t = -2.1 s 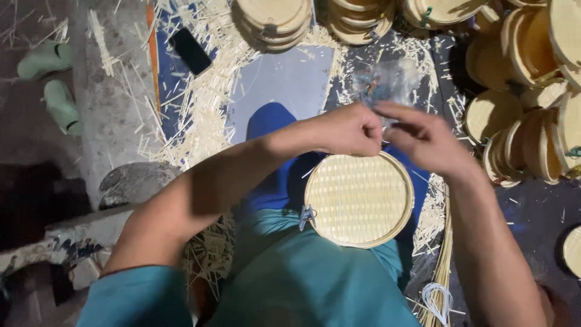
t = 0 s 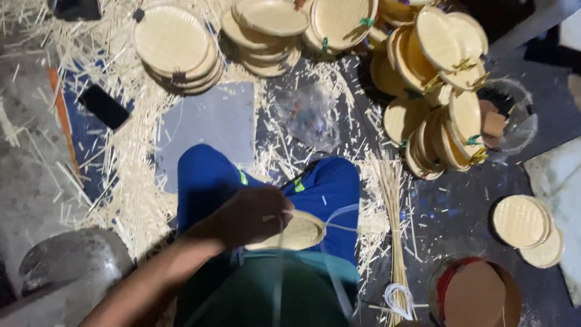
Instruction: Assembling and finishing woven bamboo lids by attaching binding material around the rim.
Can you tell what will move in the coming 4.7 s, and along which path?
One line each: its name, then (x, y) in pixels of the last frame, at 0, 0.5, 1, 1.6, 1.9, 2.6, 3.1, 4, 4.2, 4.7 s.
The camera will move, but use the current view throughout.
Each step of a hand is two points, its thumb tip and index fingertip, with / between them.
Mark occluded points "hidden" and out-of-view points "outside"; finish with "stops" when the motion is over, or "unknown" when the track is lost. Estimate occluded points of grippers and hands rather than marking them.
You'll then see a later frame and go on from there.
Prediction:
round woven bamboo lid: (292, 232) (298, 213) (326, 205) (341, 215) stops
long white binding strip: (334, 263) (417, 185) (354, 184) (456, 64) (497, 93) (487, 111) (450, 80) (468, 109) (480, 126) (481, 129)
left hand: (288, 219)/(286, 212) (287, 190)/(287, 183) (312, 188)/(313, 183) (333, 205)/(331, 197) stops
right hand: (493, 298)/(498, 281) (499, 180)/(495, 179) (539, 221)/(532, 218) (358, 184)/(356, 184) (357, 182)/(352, 182) (357, 181)/(351, 182) (349, 181)/(348, 183) (356, 169)/(351, 175) stops

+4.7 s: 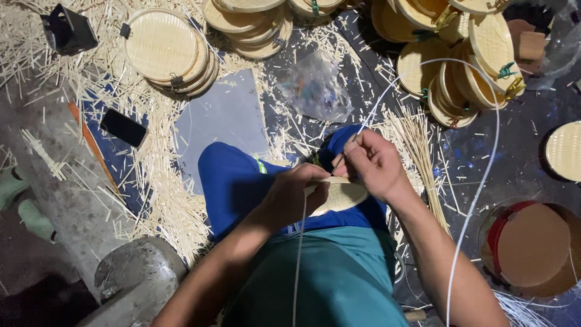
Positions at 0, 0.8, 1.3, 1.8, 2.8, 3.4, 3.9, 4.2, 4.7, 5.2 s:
round woven bamboo lid: (339, 195) (336, 197) (336, 196) (338, 196) (322, 196) (259, 140) (278, 168) (335, 195) (340, 197) (339, 197)
long white binding strip: (483, 73) (459, 83) (463, 98) (443, 124) (267, 170) (381, 168) (315, 211) (404, 256) (400, 252) (391, 258)
left hand: (328, 186)/(326, 176) (328, 185)/(323, 175) (330, 184)/(325, 174) (328, 186)/(322, 175) (309, 168)/(313, 164) (213, 124)/(216, 117) (252, 142)/(253, 134) (323, 190)/(323, 176) (330, 193)/(331, 178) (332, 193)/(332, 179)
right hand: (350, 144)/(345, 153) (336, 161)/(340, 165) (340, 160)/(340, 163) (331, 160)/(333, 167) (319, 188)/(323, 189) unknown

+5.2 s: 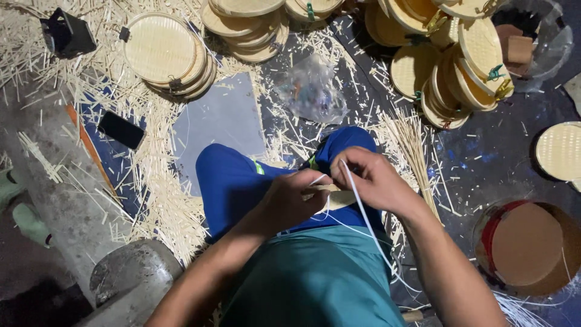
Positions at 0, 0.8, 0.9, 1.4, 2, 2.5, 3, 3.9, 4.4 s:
round woven bamboo lid: (334, 198) (317, 201) (315, 202) (298, 173) (295, 191) (316, 210) (301, 198) (312, 203) (308, 204)
long white binding strip: (385, 257) (359, 154) (358, 151) (344, 178) (342, 218) (372, 201) (396, 121) (328, 139) (324, 143)
left hand: (327, 194)/(327, 180) (308, 167)/(312, 165) (308, 168)/(312, 165) (269, 139)/(271, 136) (287, 156)/(289, 149) (321, 187)/(320, 142) (292, 154)/(294, 147) (307, 156)/(310, 156) (307, 161)/(309, 161)
right hand: (338, 169)/(338, 175) (312, 183)/(321, 183) (317, 192)/(322, 194) (371, 250)/(368, 244) (455, 146)/(455, 133) (324, 184)/(314, 173) (526, 132)/(519, 126) (329, 169)/(329, 167) (328, 161)/(326, 159)

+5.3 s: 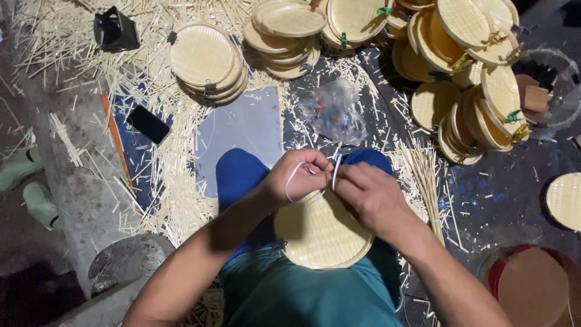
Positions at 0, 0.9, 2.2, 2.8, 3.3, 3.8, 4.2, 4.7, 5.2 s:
round woven bamboo lid: (323, 227) (316, 224) (335, 226) (333, 224) (335, 227) (334, 227) (335, 196) (332, 209) (331, 206)
long white binding strip: (337, 168) (354, 183) (371, 164) (456, 171) (367, 166) (361, 163) (403, 128) (389, 143) (374, 129)
left hand: (328, 180)/(329, 178) (322, 174)/(328, 171) (348, 197)/(335, 151) (327, 204)/(334, 195) (328, 204)/(337, 198) (328, 204)/(335, 200) (309, 178)/(320, 162) (314, 176)/(323, 174) (313, 178)/(325, 172)
right hand: (343, 196)/(338, 185) (319, 220)/(317, 211) (352, 183)/(350, 187) unknown

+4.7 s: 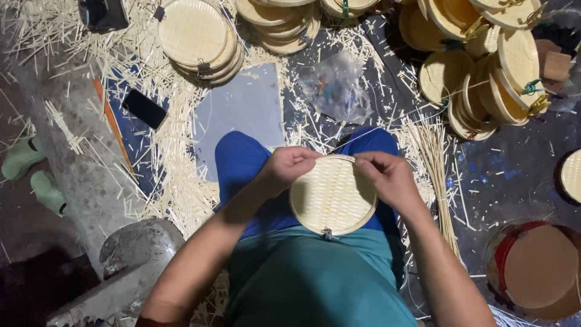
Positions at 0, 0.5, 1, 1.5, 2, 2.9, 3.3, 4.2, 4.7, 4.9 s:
round woven bamboo lid: (333, 194) (331, 192) (321, 196) (317, 196) (316, 197) (324, 193) stops
long white binding strip: (390, 124) (374, 109) (358, 125) (366, 131) (361, 127) (351, 121) (352, 122) (346, 118) (324, 138) (322, 140)
left hand: (313, 161)/(323, 159) (312, 164)/(324, 157) (310, 168)/(323, 155) (310, 166)/(322, 159) (315, 164)/(320, 160) (310, 164)/(320, 161) (313, 162)/(318, 160) (315, 156)/(322, 156) (323, 157)/(322, 157) (325, 157)/(324, 157)
right hand: (360, 161)/(356, 155) (348, 158)/(346, 154) (326, 158)/(318, 165) (323, 161)/(317, 166) (319, 166)/(317, 175) (339, 158)/(338, 151) (338, 160)/(337, 159) (337, 154)/(335, 152) (334, 145)/(326, 134) (332, 146)/(324, 134)

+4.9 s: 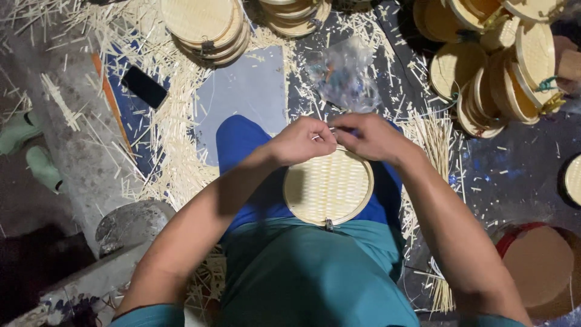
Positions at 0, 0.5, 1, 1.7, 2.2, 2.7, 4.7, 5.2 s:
round woven bamboo lid: (328, 185) (326, 179) (325, 192) (329, 191) (331, 194) (330, 195) (298, 150) (346, 188)
long white binding strip: (330, 130) (426, 111) (299, 221) (409, 174) (406, 200) (385, 206) (374, 192) (423, 234)
small thin awl: hidden hidden hidden hidden (347, 139) (343, 140) hidden (369, 151)
left hand: (332, 148)/(331, 148) (324, 139)/(324, 139) (330, 160)/(330, 153) (332, 160)/(332, 159) (334, 163)/(334, 160) (334, 163)/(334, 161) (280, 118)/(283, 114) (347, 175)/(347, 162)

